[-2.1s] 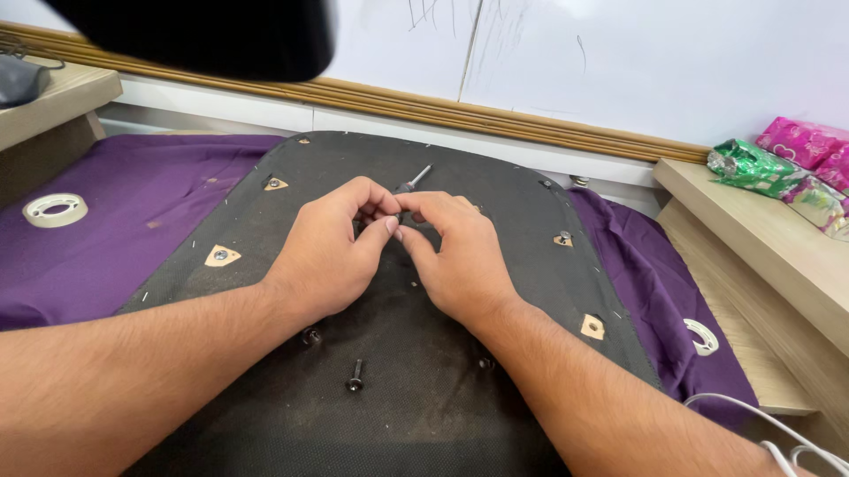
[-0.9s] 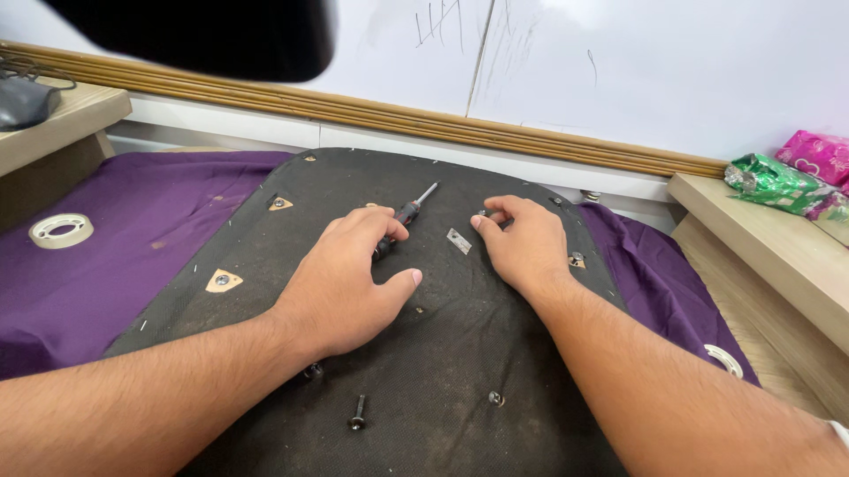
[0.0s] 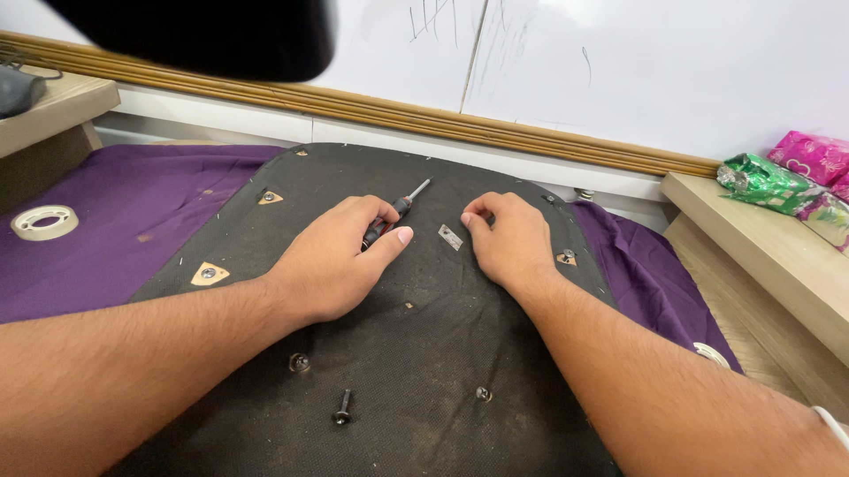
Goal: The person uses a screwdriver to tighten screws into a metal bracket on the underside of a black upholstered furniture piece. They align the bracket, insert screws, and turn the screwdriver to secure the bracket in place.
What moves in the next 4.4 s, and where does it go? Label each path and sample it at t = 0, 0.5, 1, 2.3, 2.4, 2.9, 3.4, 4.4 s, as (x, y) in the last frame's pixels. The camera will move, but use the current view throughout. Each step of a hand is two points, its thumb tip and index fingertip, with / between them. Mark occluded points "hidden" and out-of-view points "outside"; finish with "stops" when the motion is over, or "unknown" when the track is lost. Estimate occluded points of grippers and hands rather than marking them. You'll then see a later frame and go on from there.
red and black screwdriver: (402, 205) (401, 210) (450, 211) (580, 190) (575, 183) (554, 187) (559, 186) (581, 202)
black screw: (475, 217) (474, 229) hidden (492, 226) (492, 229) (490, 230) (486, 233) (502, 217)
left hand: (404, 234)/(390, 223) (387, 237)/(381, 214) (413, 231)/(411, 203) (486, 284)/(484, 232) (485, 286)/(476, 239) (491, 290)/(475, 239) (486, 293)/(471, 245) (508, 289)/(494, 226)
right hand: (467, 219)/(471, 219) (481, 217)/(481, 210) (477, 217)/(473, 195) (541, 205)/(535, 206) (535, 204)/(532, 207) (522, 204)/(513, 207) (521, 205)/(517, 207) (537, 205)/(533, 204)

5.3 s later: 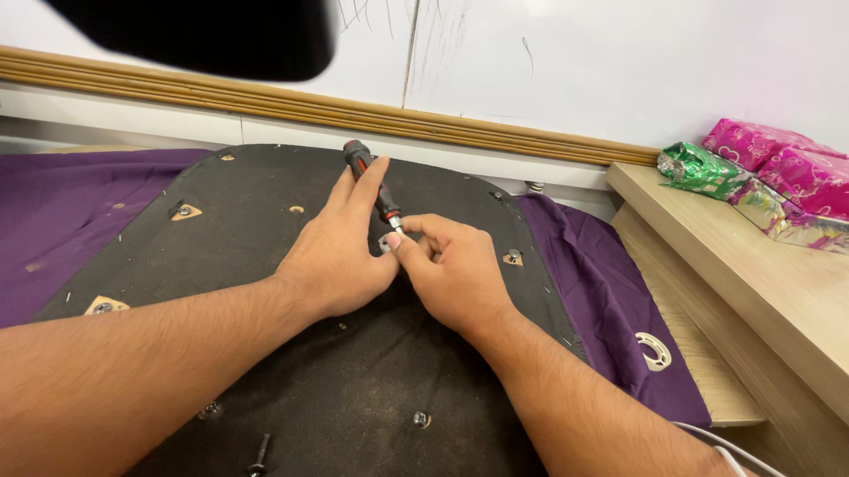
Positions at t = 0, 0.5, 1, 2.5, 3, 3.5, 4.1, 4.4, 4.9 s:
red and black screwdriver: (386, 207) (372, 216) (384, 243) (377, 221) (464, 212) (506, 211) (504, 215) stops
left hand: (393, 246)/(373, 156) (388, 229)/(377, 192) (374, 233)/(389, 218) (392, 229)/(379, 191) (381, 204)/(374, 209) (405, 248)/(396, 222) (412, 235)/(404, 235) (411, 234)/(405, 227) (417, 221)/(414, 207)
right hand: (397, 243)/(400, 233) (438, 231)/(439, 219) (421, 234)/(430, 234) (435, 193)/(436, 213) (486, 186)/(468, 208) (516, 196)/(517, 202) stops

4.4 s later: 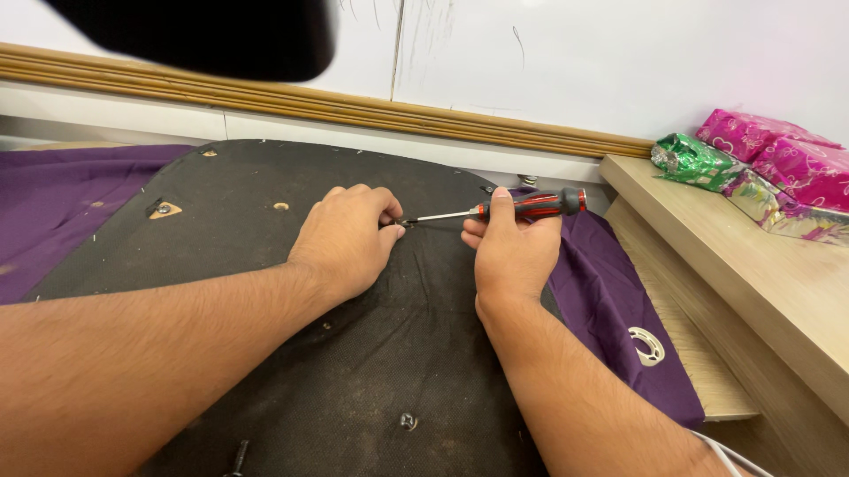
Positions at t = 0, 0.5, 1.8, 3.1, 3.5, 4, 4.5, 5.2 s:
red and black screwdriver: (491, 211) (493, 212) (495, 190) (439, 135) (439, 133) (452, 141) (433, 132) (428, 134)
left hand: (399, 229)/(392, 222) (404, 216)/(401, 201) (412, 223)/(415, 214) (411, 209)/(408, 216) (409, 208)/(403, 218) (412, 211)/(406, 219) (414, 210)/(406, 220) (413, 214)/(408, 212)
right hand: (501, 190)/(509, 199) (500, 192)/(509, 199) (476, 183)/(497, 179) (410, 166)/(413, 164) (408, 177)/(420, 187) (422, 165)/(420, 169) (421, 170)/(419, 173) (409, 166)/(407, 166)

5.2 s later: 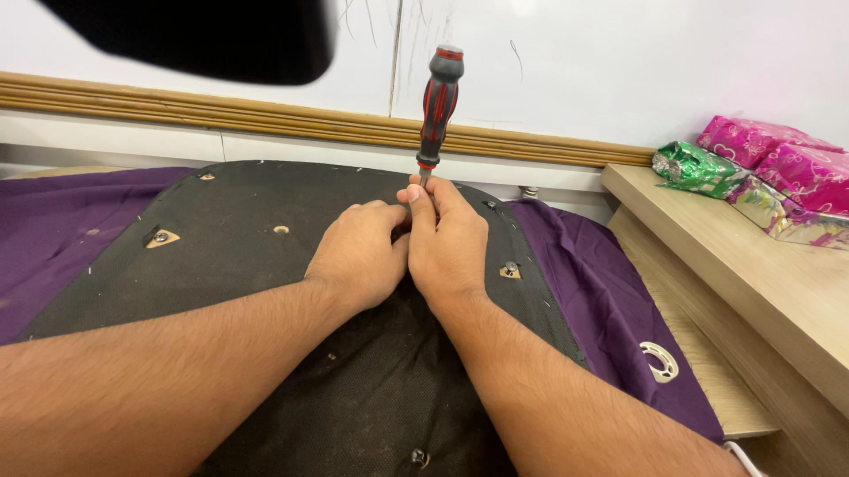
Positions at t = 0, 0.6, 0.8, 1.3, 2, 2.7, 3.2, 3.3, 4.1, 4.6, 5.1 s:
red and black screwdriver: (428, 151) (436, 158) (445, 157) (432, 157) (432, 158) (428, 154) (431, 159) (440, 158) (429, 161) (430, 162) (444, 162)
right hand: (410, 184)/(408, 183) (415, 195)/(425, 207) (424, 183)/(418, 186) (416, 189)/(417, 191) (418, 191)/(418, 195) (414, 196)/(419, 194) (413, 198)/(418, 205) (417, 187)/(417, 183) (412, 196)/(420, 204) (407, 197)/(417, 186) (418, 197)/(417, 200)

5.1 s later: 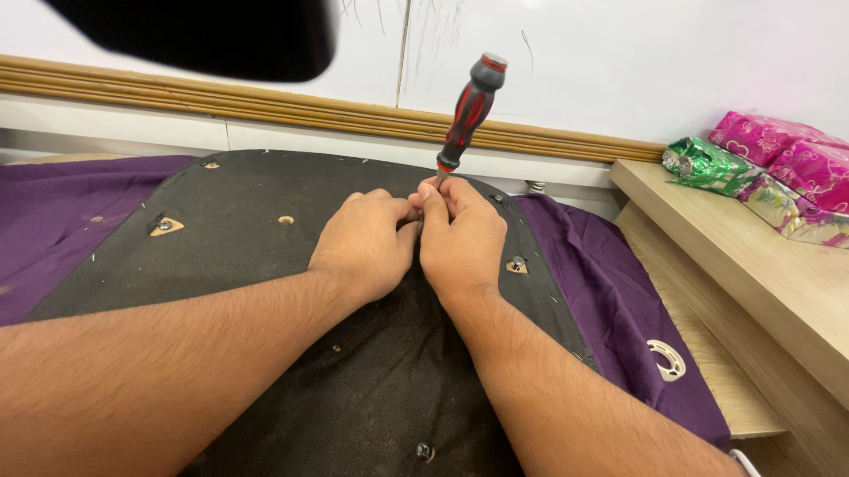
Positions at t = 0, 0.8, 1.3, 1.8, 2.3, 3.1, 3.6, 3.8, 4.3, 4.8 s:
red and black screwdriver: (451, 152) (445, 151) (446, 156) (451, 156) (434, 156) (433, 159) (424, 169) (408, 186) (351, 237) (195, 257)
left hand: (417, 222)/(411, 225) (416, 230)/(409, 226) (415, 228)/(413, 226) (415, 231)/(408, 229) (415, 233)/(407, 233) (408, 265)/(412, 233) (370, 267)/(378, 256) (367, 282)/(378, 269) (372, 303)/(369, 268) (307, 235)/(296, 230)
right hand: (424, 188)/(422, 191) (424, 189)/(430, 197) (423, 181)/(422, 191) (429, 185)/(427, 190) (414, 192)/(421, 200) (416, 181)/(421, 192) (427, 186)/(429, 208) (425, 203)/(428, 226) (387, 245)/(400, 254) (310, 283)/(310, 268)

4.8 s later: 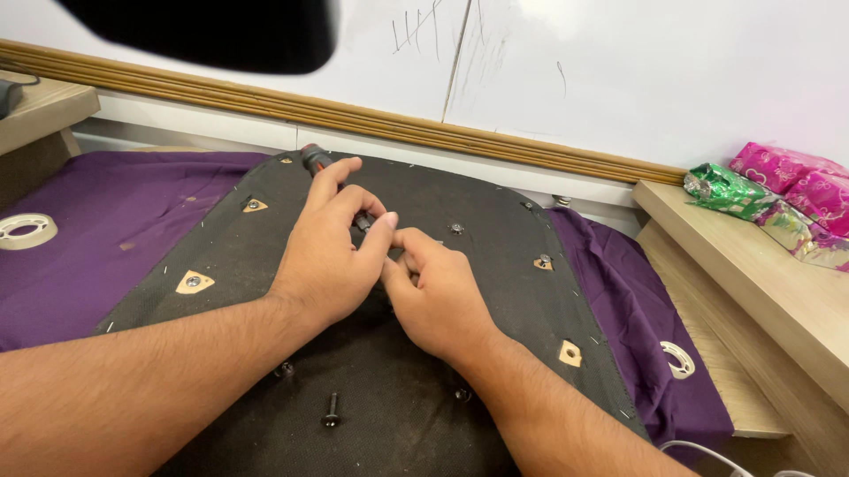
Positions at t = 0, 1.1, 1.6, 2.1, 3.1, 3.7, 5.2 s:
red and black screwdriver: (358, 216) (344, 224) (345, 228) (347, 214) stops
small flat metal plate: hidden (430, 246) (432, 245) (429, 239) (472, 232) (438, 249) (435, 247)
left hand: (388, 222)/(377, 218) (357, 266)/(365, 256) (363, 268)/(365, 253) (375, 267)/(371, 227) (378, 275)/(375, 256) (380, 278)/(375, 259) (387, 290)/(390, 249)
right hand: (385, 262)/(382, 251) (430, 252)/(446, 227) (436, 247)/(446, 221) (430, 242)/(451, 212) (481, 230)/(479, 223) (454, 250)/(451, 243) (438, 248)/(439, 241)

